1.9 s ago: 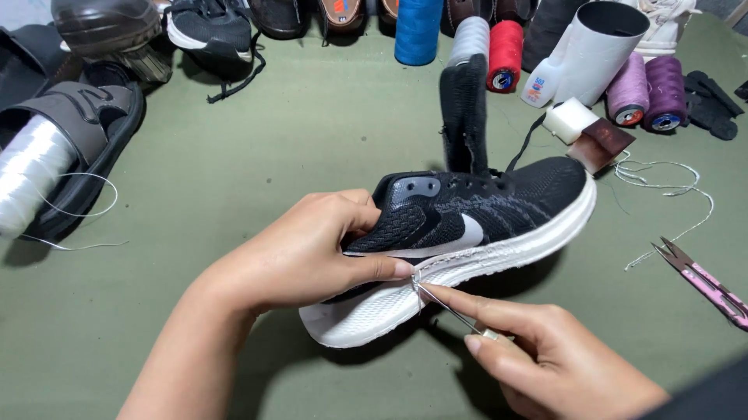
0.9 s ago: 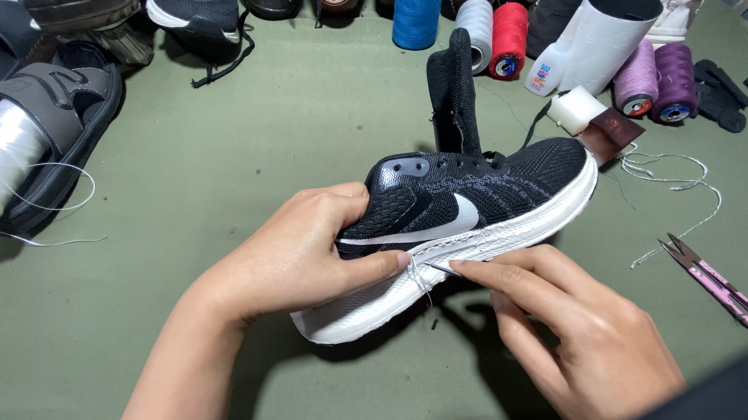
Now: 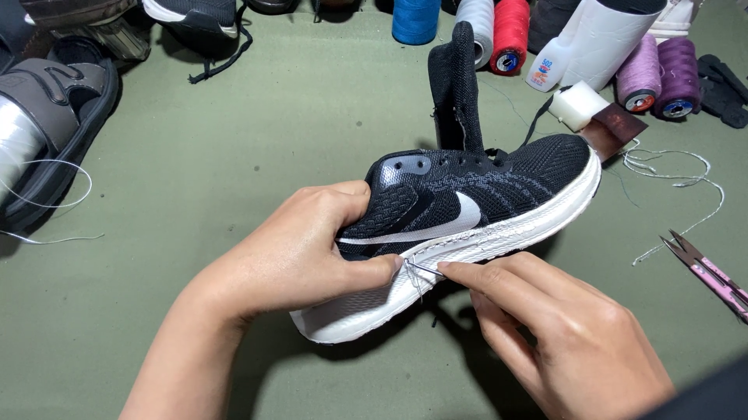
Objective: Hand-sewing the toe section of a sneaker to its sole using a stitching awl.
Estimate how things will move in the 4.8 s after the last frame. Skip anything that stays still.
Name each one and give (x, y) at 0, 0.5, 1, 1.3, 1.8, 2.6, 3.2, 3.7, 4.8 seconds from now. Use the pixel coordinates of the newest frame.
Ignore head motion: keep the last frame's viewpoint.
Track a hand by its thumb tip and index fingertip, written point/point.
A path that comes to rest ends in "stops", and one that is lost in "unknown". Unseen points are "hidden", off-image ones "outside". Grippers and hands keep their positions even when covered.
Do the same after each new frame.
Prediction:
wooden-handled stitching awl: (432, 271) (436, 271) (434, 270) (447, 273) (448, 266) (439, 266) (440, 271) (448, 267) (472, 281)
left hand: (389, 259)/(359, 251) (390, 259)/(360, 251) (391, 257)/(356, 249) (401, 235)/(356, 249) (402, 232)/(359, 249) (404, 225)/(355, 250) (409, 216)/(372, 250) (404, 213)/(353, 251) (402, 211)/(342, 248)
right hand: (478, 309)/(446, 269) (476, 302)/(445, 272) (470, 296)/(440, 271) (452, 294)/(440, 273) (465, 283)/(446, 266) (456, 283)/(441, 267) (455, 277)/(452, 281) (470, 280)/(465, 268) (493, 297)/(484, 293)

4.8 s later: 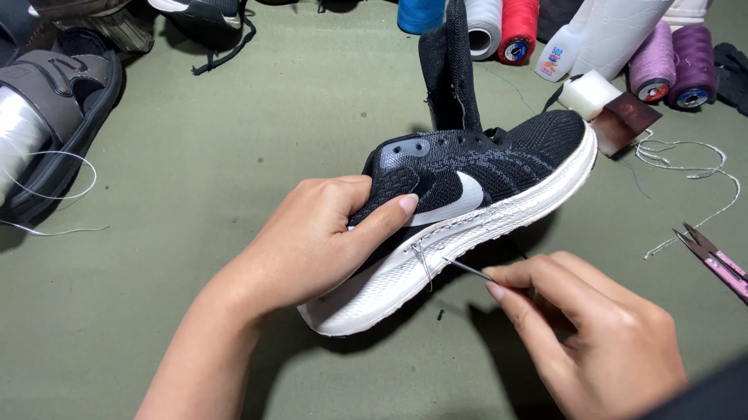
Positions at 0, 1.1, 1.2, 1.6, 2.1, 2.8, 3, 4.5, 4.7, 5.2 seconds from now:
black sneaker with white sole: (460, 203) (460, 208) (459, 208) (459, 208) (460, 207) (439, 186) (423, 200) (424, 225) (424, 226) (417, 227)
wooden-handled stitching awl: (479, 274) (451, 267) (452, 267) (453, 268) (452, 267) (515, 277) (559, 261) (596, 302) stops
white stitching thread: (424, 264) (424, 268) (425, 268) (425, 268) (421, 269) (413, 253) (462, 251) (444, 255) (444, 253) (433, 257)
left hand: (408, 202)/(347, 240) (416, 206)/(348, 242) (415, 206)/(346, 241) (417, 207)/(346, 242) (416, 206)/(348, 242) (392, 176)/(345, 224) (384, 174)/(398, 228) (382, 271)/(381, 283) (372, 264)/(368, 286) (347, 264)/(351, 276)
right hand: (500, 290)/(492, 287) (476, 283)/(468, 280) (475, 283)/(467, 280) (476, 285)/(468, 282) (475, 285)/(467, 279) (530, 294)/(529, 289) (556, 274)/(558, 268) (451, 273)/(462, 288) (453, 271)/(464, 292) (445, 270)/(450, 292)

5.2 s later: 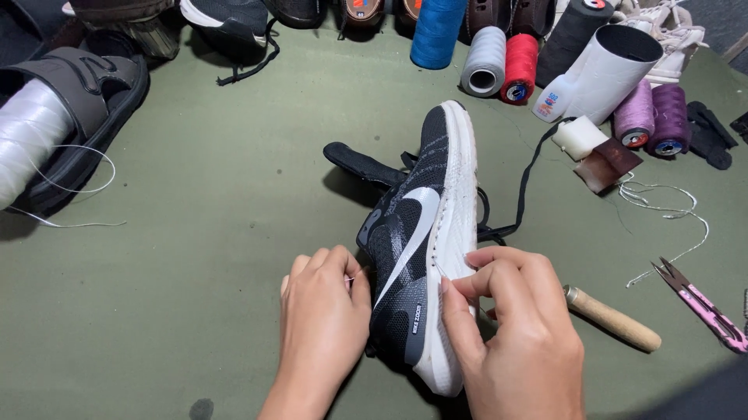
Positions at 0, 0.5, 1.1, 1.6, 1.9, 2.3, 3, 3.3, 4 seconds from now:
black sneaker with white sole: (425, 243) (426, 241) (433, 242) (432, 241) (430, 243) (430, 243) (428, 244) (424, 241) (449, 214)
white stitching thread: (439, 272) (441, 275) (447, 281) (438, 283) (440, 292) (440, 292) (437, 290) (435, 287) hidden
left hand: (353, 275)/(356, 287) (366, 276)/(359, 246) (419, 282)/(434, 266) (422, 290)/(431, 279) (427, 299)/(434, 281) (427, 305)/(435, 281) (421, 310)/(432, 288) (410, 305)/(418, 298) (433, 238)/(402, 264)
right hand: (454, 283)/(459, 304) (461, 275)/(463, 307) (464, 281)/(464, 313) (454, 305)/(448, 318) (452, 311)/(449, 330) (456, 308)/(449, 331) (451, 307)/(446, 324) (453, 301)/(449, 328) (451, 274)/(454, 290)

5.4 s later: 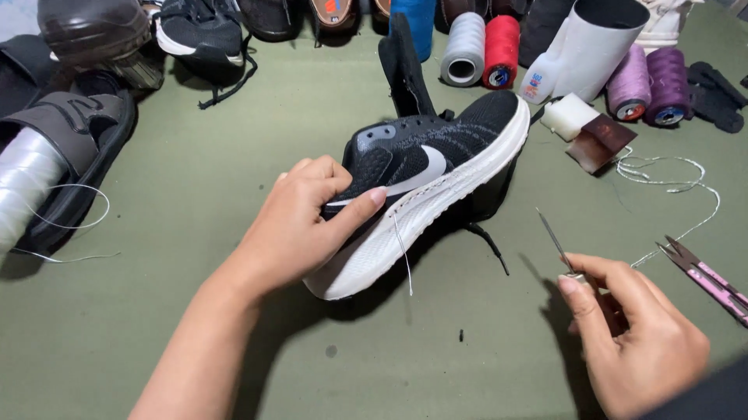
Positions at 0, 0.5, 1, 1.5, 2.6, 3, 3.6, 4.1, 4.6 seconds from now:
black sneaker with white sole: (415, 183) (433, 190) (421, 194) (420, 196) (418, 196) (420, 198) (417, 195) (422, 197) (423, 199)
wooden-handled stitching awl: (577, 283) (507, 315) (510, 328) (490, 316) (479, 316) (483, 315) (477, 311) (476, 310) (445, 279)
white stitching thread: (404, 252) (420, 266) (399, 274) (396, 275) (403, 273) (410, 261) (404, 270) stops
left hand: (378, 195)/(337, 218) (401, 231)/(359, 223) (377, 238)/(356, 260) (375, 239)/(361, 252) (379, 251)/(301, 200) (381, 257)/(306, 205) (375, 252)/(348, 240) (384, 250)/(342, 241) (384, 253)/(334, 233)
right hand: (573, 274)/(566, 266) (467, 312)/(479, 289) (496, 331)/(488, 267) (473, 317)/(472, 283) (471, 314)/(465, 288) (475, 312)/(467, 285) (469, 306)/(459, 278) (467, 303)/(457, 278) (462, 293)/(441, 285)

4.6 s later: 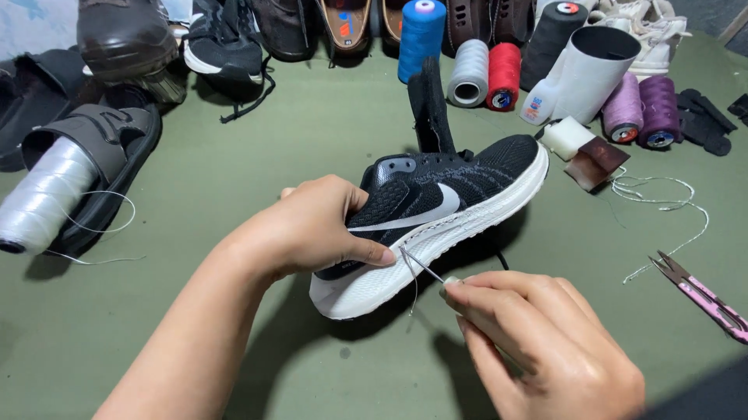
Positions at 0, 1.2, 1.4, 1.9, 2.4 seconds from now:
black sneaker with white sole: (431, 213) (442, 218) (435, 218) (454, 229) (451, 231)
wooden-handled stitching awl: (453, 287) (461, 321) (470, 339) hidden hidden
white stitching thread: (415, 282) (357, 224) (341, 242) (360, 290) (356, 316)
left hand: (394, 263)/(348, 243) (407, 283)/(379, 284) (404, 291)/(395, 310) (400, 330)/(422, 324) (385, 331)/(408, 331)
right hand: (469, 300)/(450, 292) (467, 321)/(459, 294) (458, 330)/(457, 297) (472, 343)/(477, 329) (482, 336)/(472, 325)

